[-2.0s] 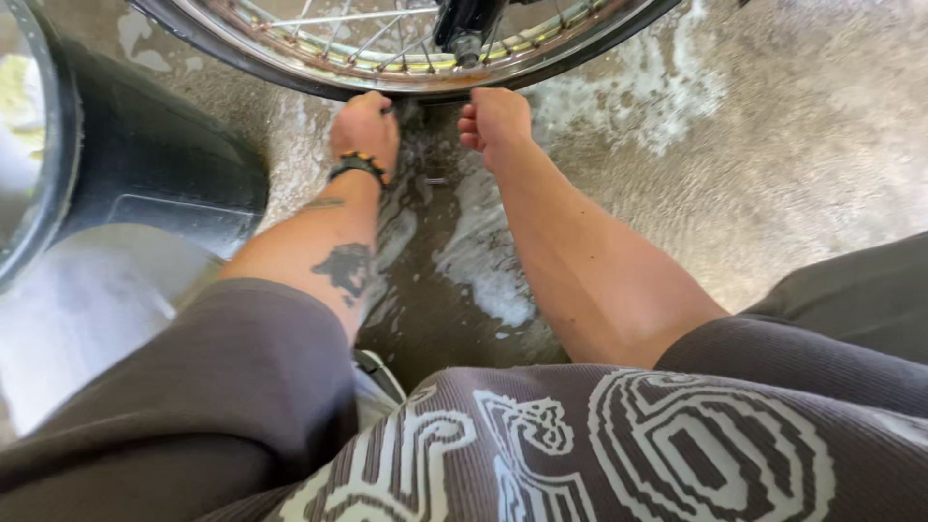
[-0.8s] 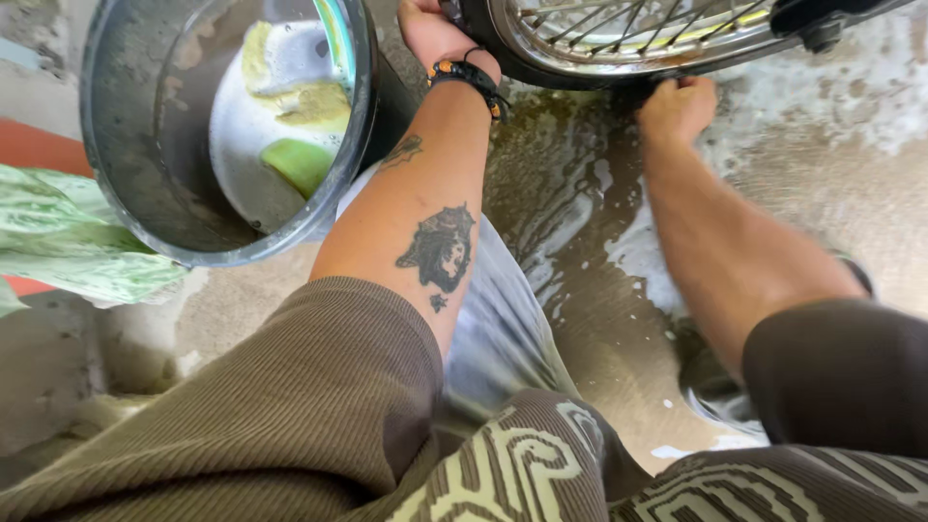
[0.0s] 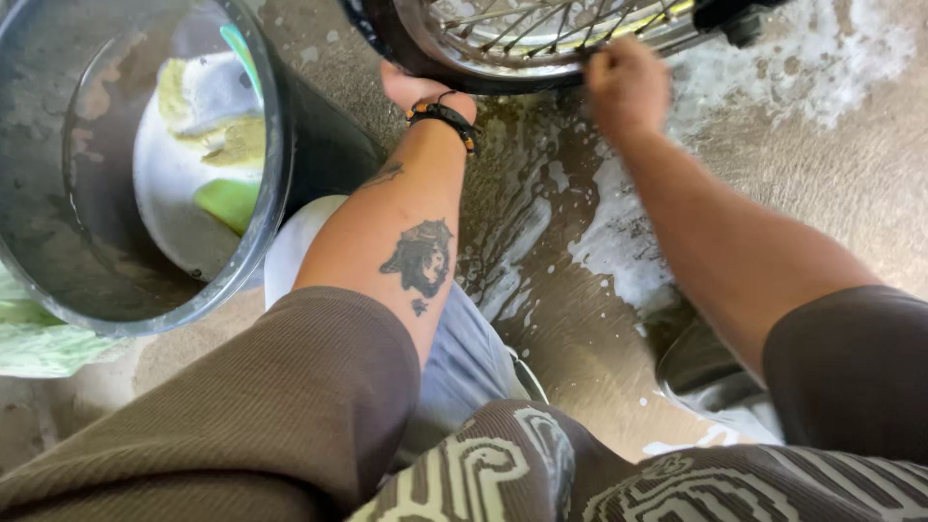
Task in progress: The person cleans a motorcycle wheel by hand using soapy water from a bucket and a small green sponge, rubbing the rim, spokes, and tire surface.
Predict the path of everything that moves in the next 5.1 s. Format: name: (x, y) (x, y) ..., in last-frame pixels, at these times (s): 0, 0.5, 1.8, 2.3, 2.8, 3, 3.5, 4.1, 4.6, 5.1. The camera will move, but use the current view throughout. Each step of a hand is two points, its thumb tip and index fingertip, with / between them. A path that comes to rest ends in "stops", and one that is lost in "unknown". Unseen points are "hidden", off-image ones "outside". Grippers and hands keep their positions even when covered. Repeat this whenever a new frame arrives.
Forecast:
small dark scouring pad: (589, 55) (587, 61) (598, 56) (641, 49) (582, 66) (662, 43) (586, 66) (553, 73) (561, 76) (563, 81)
spoked motorcycle wheel: (558, 29) (571, 36) (572, 32) (563, 41) (570, 41) (563, 39) (569, 31) (556, 43) (538, 42) (542, 42)
right hand: (614, 60)/(618, 73) (594, 61)/(600, 70) (618, 67)/(611, 68) (639, 60)/(632, 53) (601, 73)/(600, 70) (635, 67)/(628, 70) (610, 71)/(605, 66) (576, 76)/(573, 72) (570, 67)/(573, 64) (556, 88)/(558, 74)

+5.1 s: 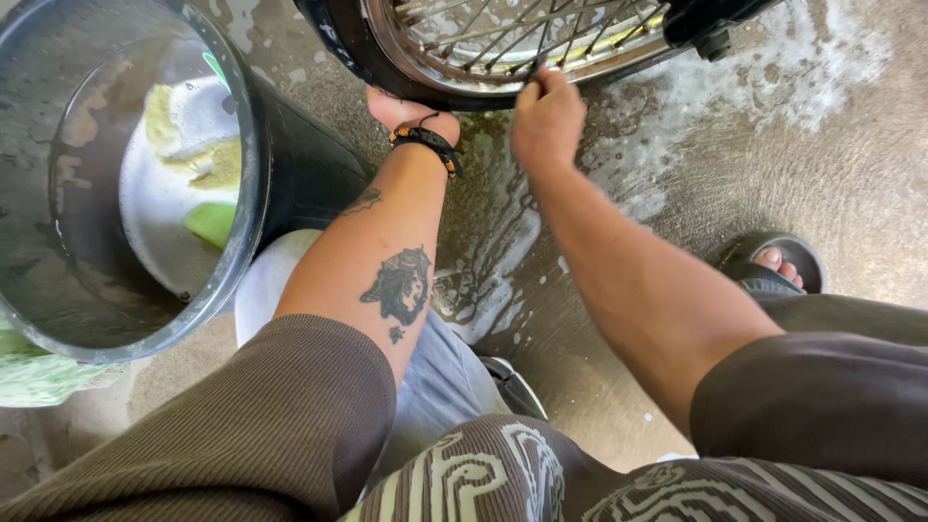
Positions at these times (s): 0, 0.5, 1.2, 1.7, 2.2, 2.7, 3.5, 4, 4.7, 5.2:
small dark scouring pad: (536, 75) (509, 63) (544, 73) (528, 70) (515, 80) (445, 68) (465, 85) (599, 59) (579, 59) (551, 61)
spoked motorcycle wheel: (515, 36) (531, 38) (523, 41) (511, 36) (500, 42) (518, 40) (500, 31) (472, 20) (542, 19) (456, 8)
left hand: (372, 66)/(390, 45) (377, 63)/(394, 39) (372, 71)/(390, 47) (371, 70)/(390, 51) (368, 69)/(388, 46) (371, 55)/(394, 39) (380, 73)/(403, 53) (373, 72)/(368, 55) outside (331, 45)/(361, 29)
right hand: (529, 82)/(531, 68) (503, 62)/(507, 67) (537, 67)/(538, 66) (525, 69)/(526, 65) (524, 80)/(522, 76) (452, 75)/(455, 75) (469, 81)/(468, 78) (599, 62)/(612, 60) (565, 47)/(573, 50) (536, 71)/(550, 48)

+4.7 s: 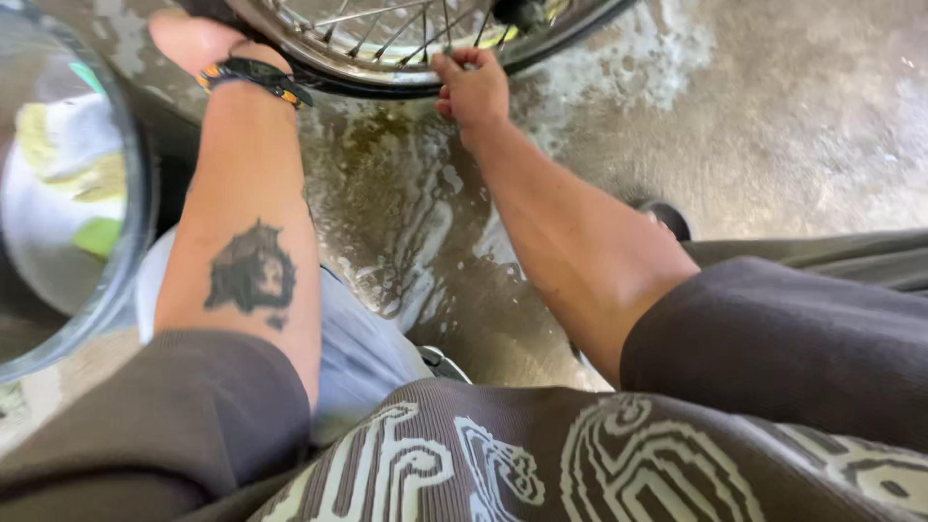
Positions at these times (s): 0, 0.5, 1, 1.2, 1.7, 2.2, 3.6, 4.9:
small dark scouring pad: (460, 61) (437, 66) (530, 24) (572, 5) outside outside (387, 90) (434, 62)
spoked motorcycle wheel: (420, 29) (337, 27) (420, 34) (403, 36) outside outside (446, 45) (460, 32)
left hand: (207, 29)/(232, 7) (217, 75)/(246, 56) (183, 46)/(212, 23) (183, 53)/(215, 27) (219, 56)/(243, 40) (222, 66)/(249, 52) (201, 43)/(228, 53) (207, 43)/(237, 31)
right hand: (443, 51)/(453, 54) (424, 77)/(434, 54) unknown

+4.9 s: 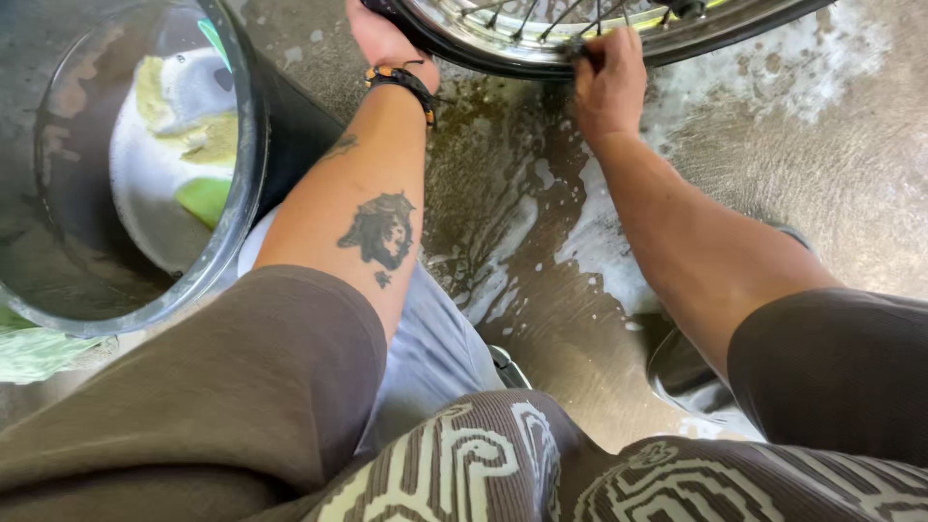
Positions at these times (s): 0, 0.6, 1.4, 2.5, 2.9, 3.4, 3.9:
small dark scouring pad: (583, 54) (481, 27) (589, 72) (721, 46) (780, 20) (690, 34) (716, 33)
spoked motorcycle wheel: (609, 23) (626, 13) (631, 10) (583, 22) (557, 13) (534, 0) outside
left hand: outside outside outside (383, 7)/outside (385, 10)/outside (393, 24)/(433, 7) (400, 8)/outside
right hand: (583, 55)/(594, 45) (494, 48)/(504, 32) (570, 73)/(584, 65) (694, 47)/(708, 38) (767, 9)/(783, 3) (672, 34)/(694, 31) (703, 26)/(719, 27)

